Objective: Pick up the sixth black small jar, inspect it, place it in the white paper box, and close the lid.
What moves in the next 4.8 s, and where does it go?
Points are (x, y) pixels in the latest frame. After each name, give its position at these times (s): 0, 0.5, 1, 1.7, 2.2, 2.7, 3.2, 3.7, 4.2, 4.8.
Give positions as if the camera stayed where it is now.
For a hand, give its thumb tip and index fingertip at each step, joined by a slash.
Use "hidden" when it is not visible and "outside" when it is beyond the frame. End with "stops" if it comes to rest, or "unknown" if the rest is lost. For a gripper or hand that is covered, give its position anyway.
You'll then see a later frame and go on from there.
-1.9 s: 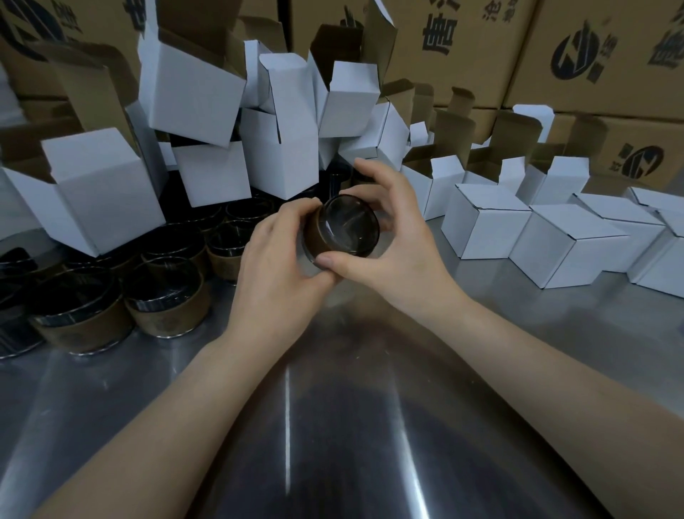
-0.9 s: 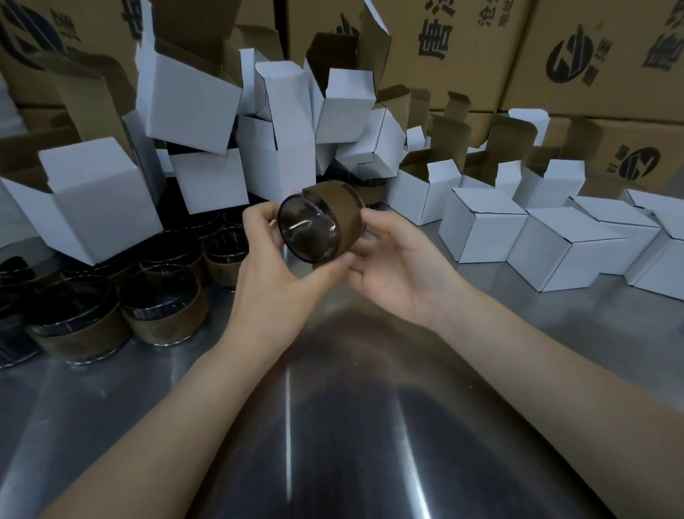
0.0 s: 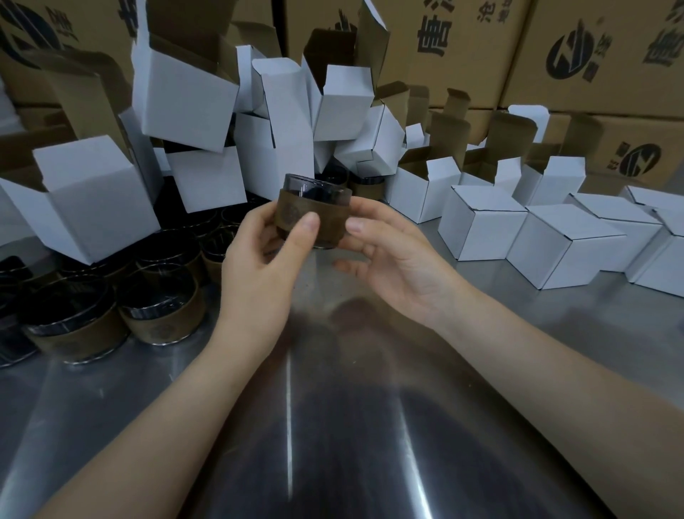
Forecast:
small black glass jar with brown band: (314, 211) (327, 215) (324, 213) (328, 227) (335, 227) (330, 225) (337, 232) (382, 207) (397, 215) (341, 260)
small white paper box with tuck lid: (423, 189) (423, 189) (423, 189) (423, 189) (423, 189) (423, 189) (423, 189) (423, 189) (415, 184) (336, 211)
left hand: (309, 219)/(303, 207) (297, 207)/(328, 218) (294, 206)/(342, 219) (283, 203)/(357, 231) (310, 216)/(355, 229) (301, 209)/(352, 228) (297, 210)/(360, 239) (298, 222)/(332, 252) (305, 228)/(331, 254) (298, 215)/(302, 188)
right hand: (340, 226)/(332, 205) (336, 228)/(316, 221) (342, 233)/(334, 213) (338, 241)/(330, 201) (330, 234)/(333, 201) (341, 229)/(329, 203) (340, 242)/(329, 228) (368, 218)/(381, 192) (380, 230)/(410, 218) (324, 289)/(342, 254)

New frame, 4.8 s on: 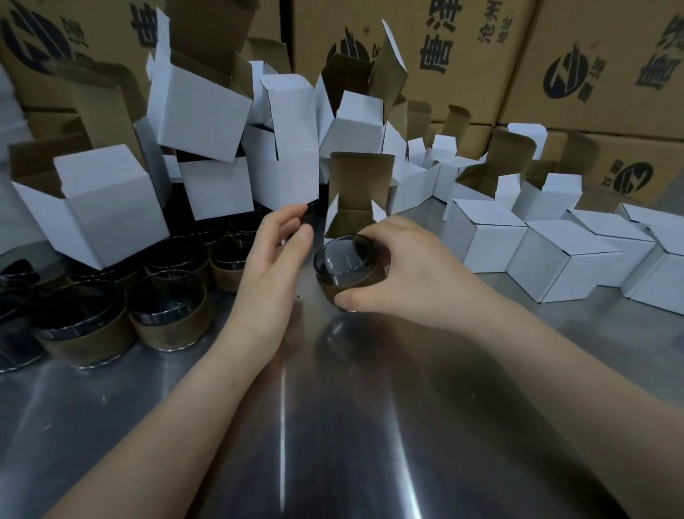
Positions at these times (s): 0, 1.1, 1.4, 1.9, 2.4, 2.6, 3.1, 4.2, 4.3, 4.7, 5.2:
small black glass jar with brown band: (348, 271) (335, 192) (345, 198) (352, 214) (344, 232) (338, 243) (337, 258) (350, 262) hidden hidden hidden
small white paper box with tuck lid: (356, 227) (334, 278) (338, 281) (358, 288) stops
left hand: (308, 225)/(312, 200) (336, 254)/(303, 216) (341, 255)/(303, 220) (372, 276)/(316, 216) (375, 285)/(326, 215) (374, 288)/(315, 218) (371, 289)/(320, 213) (370, 263)/(339, 215) (344, 241)/(343, 221) (328, 257)/(300, 205) (343, 253)/(334, 226)
right hand: (332, 298)/(349, 264) (336, 203)/(340, 173) (334, 211)/(344, 166) (347, 236)/(353, 172) (343, 261)/(345, 203) (335, 271)/(348, 229) (336, 277)/(358, 237) (351, 217)/(342, 209) (360, 225)/(343, 220) (368, 215)/(375, 185) (369, 221)/(364, 217)

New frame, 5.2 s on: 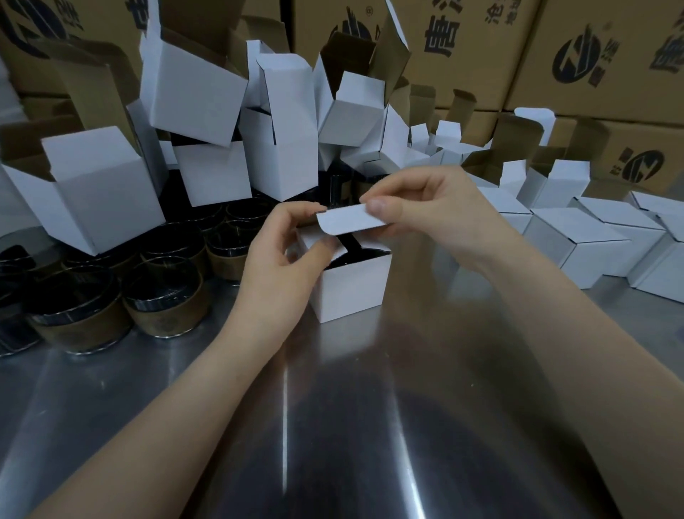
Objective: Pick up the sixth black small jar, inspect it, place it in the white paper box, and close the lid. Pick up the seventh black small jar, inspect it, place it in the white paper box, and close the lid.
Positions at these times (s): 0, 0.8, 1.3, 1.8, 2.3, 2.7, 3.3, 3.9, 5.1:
small white paper box with tuck lid: (348, 275) (348, 272) (346, 272) (345, 270) (348, 270) (346, 263) (391, 218) (421, 211) (445, 212)
closed small white paper box: (506, 211) (506, 211) (506, 211) (506, 211) (506, 211) (506, 211) (506, 211) (524, 238) (507, 241)
left hand: (341, 239)/(332, 211) (345, 254)/(360, 225) (353, 261)/(361, 232) (348, 272)/(356, 242) (349, 266)/(361, 251) (342, 258)/(358, 236) (334, 265)/(352, 246) (335, 272)/(354, 261) (337, 296)/(341, 267)
right hand: (368, 206)/(363, 202) (361, 239)/(362, 229) (360, 244)/(360, 238) (360, 246)/(358, 244) (358, 249)/(358, 252) (346, 269)/(359, 243) (400, 221)/(399, 186) (429, 206)/(446, 197) (214, 264)/(249, 213)

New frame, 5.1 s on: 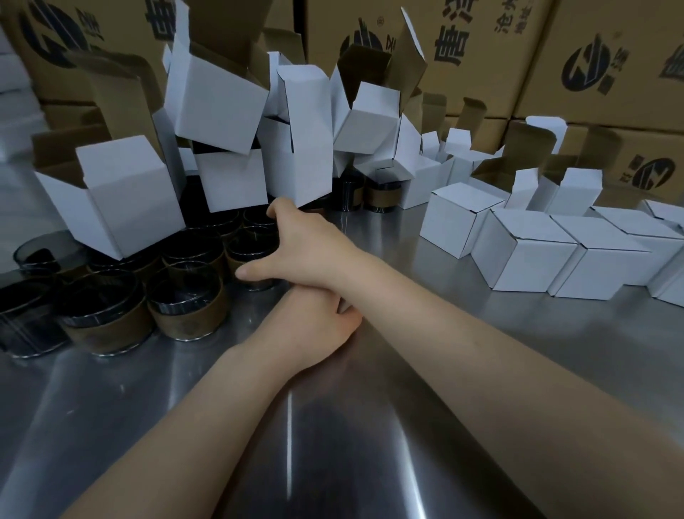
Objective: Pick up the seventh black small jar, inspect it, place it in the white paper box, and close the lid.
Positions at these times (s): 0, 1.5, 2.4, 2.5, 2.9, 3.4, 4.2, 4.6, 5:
small black glass jar with brown band: (253, 257) (350, 233) (344, 229) (343, 229) (342, 227) (340, 233) (342, 233) (343, 229) (337, 226)
left hand: (353, 302)/(356, 273) (368, 263)/(330, 201) (344, 270)/(324, 211) (343, 269)/(322, 210) (354, 265)/(325, 208) (363, 268)/(324, 218) (360, 260)/(313, 201) (345, 265)/(320, 206) (348, 263)/(318, 207)
right hand: (234, 270)/(266, 219) (339, 251)/(357, 212) (328, 261)/(354, 204) (330, 260)/(353, 203) (329, 258)/(349, 196) (331, 260)/(355, 188) (341, 250)/(356, 195) (331, 261)/(361, 182) (329, 261)/(359, 176)

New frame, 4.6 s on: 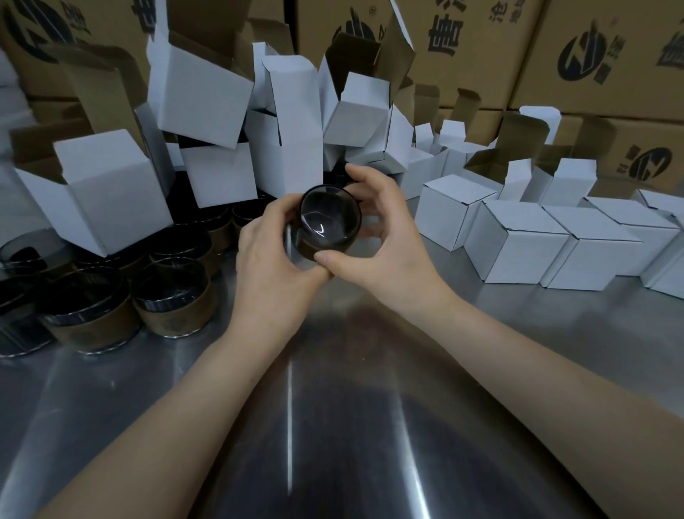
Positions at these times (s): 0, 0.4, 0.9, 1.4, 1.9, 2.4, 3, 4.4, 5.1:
small black glass jar with brown band: (327, 222) (321, 219) (324, 214) (320, 204) (335, 210) (296, 217) (321, 220) (355, 213) (345, 213)
left hand: (334, 259)/(308, 199) (337, 256)/(305, 201) (356, 247)/(304, 217) (318, 209)/(321, 205) (307, 221)/(305, 206) (313, 215)/(314, 201) (285, 193)/(328, 201) (332, 231)/(320, 224) (324, 212)/(318, 233)
right hand: (319, 255)/(348, 174) (316, 255)/(346, 168) (329, 228)/(357, 166) (348, 209)/(333, 204) (327, 230)/(350, 188) (341, 227)/(327, 198) (346, 225)/(343, 179) (372, 187)/(322, 251) (357, 198)/(312, 260)

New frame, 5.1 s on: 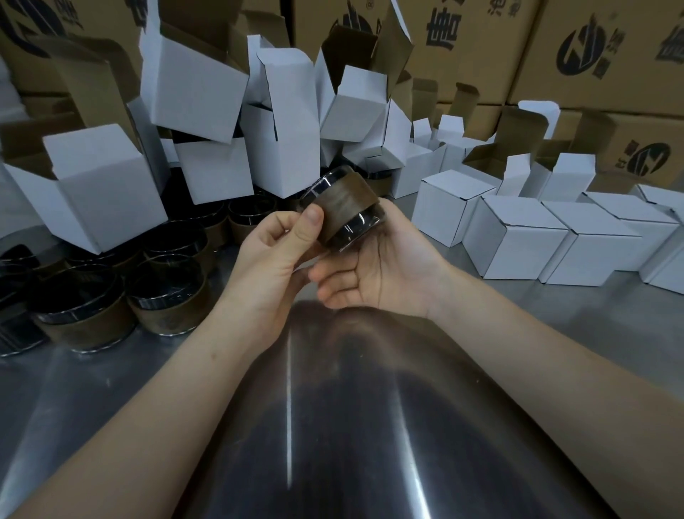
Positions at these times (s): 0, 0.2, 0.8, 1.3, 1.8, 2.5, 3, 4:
small black glass jar with brown band: (342, 209) (341, 198) (320, 216) (321, 248) (332, 251) (331, 210) (330, 194) (338, 202)
small white paper box with tuck lid: (352, 101) (352, 101) (352, 101) (352, 101) (346, 98) (382, 137) (350, 257) (345, 271)
left hand: (320, 207)/(315, 229) (307, 209)/(317, 213) (336, 242)/(321, 207) (343, 266)/(308, 221) (351, 275)/(320, 227) (358, 235)/(315, 188) (344, 222)/(302, 157) (363, 243)/(316, 171)
right hand: (354, 193)/(309, 256) (366, 177)/(313, 219) (336, 229)/(325, 217) (366, 188)/(367, 157) (337, 81)/(354, 55) (431, 101)/(436, 111) (376, 181)/(384, 189) (334, 210)/(328, 164)

